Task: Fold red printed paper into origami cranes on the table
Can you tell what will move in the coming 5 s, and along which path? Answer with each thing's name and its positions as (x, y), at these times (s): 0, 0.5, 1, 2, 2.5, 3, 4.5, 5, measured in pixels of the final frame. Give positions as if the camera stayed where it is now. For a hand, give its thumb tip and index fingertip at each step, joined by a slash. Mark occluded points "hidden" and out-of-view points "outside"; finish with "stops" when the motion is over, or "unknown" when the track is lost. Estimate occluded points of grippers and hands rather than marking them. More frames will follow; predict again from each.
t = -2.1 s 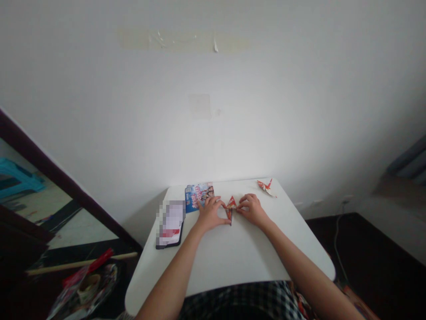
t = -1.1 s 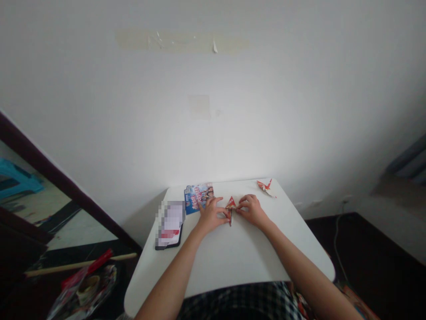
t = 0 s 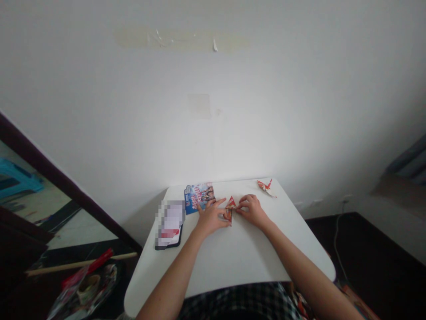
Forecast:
left hand: (230, 226)/(227, 222) (231, 225)/(228, 221) (225, 210)/(226, 209) (228, 209)/(225, 213) (229, 209)/(227, 208) (229, 208)/(227, 208) (227, 211)/(229, 206) (229, 213)/(227, 211)

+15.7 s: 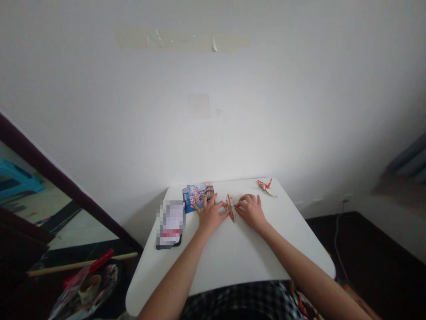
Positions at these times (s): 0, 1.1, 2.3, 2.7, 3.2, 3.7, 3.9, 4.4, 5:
left hand: (228, 211)/(226, 207) (229, 213)/(226, 206) (229, 216)/(226, 206) (231, 219)/(226, 206) (232, 221)/(227, 203) (230, 217)/(229, 208) (227, 214)/(228, 207) (228, 213)/(230, 206) (229, 211)/(230, 208)
right hand: (236, 209)/(235, 207) (236, 213)/(235, 208) (234, 221)/(236, 208) (238, 213)/(236, 208) stops

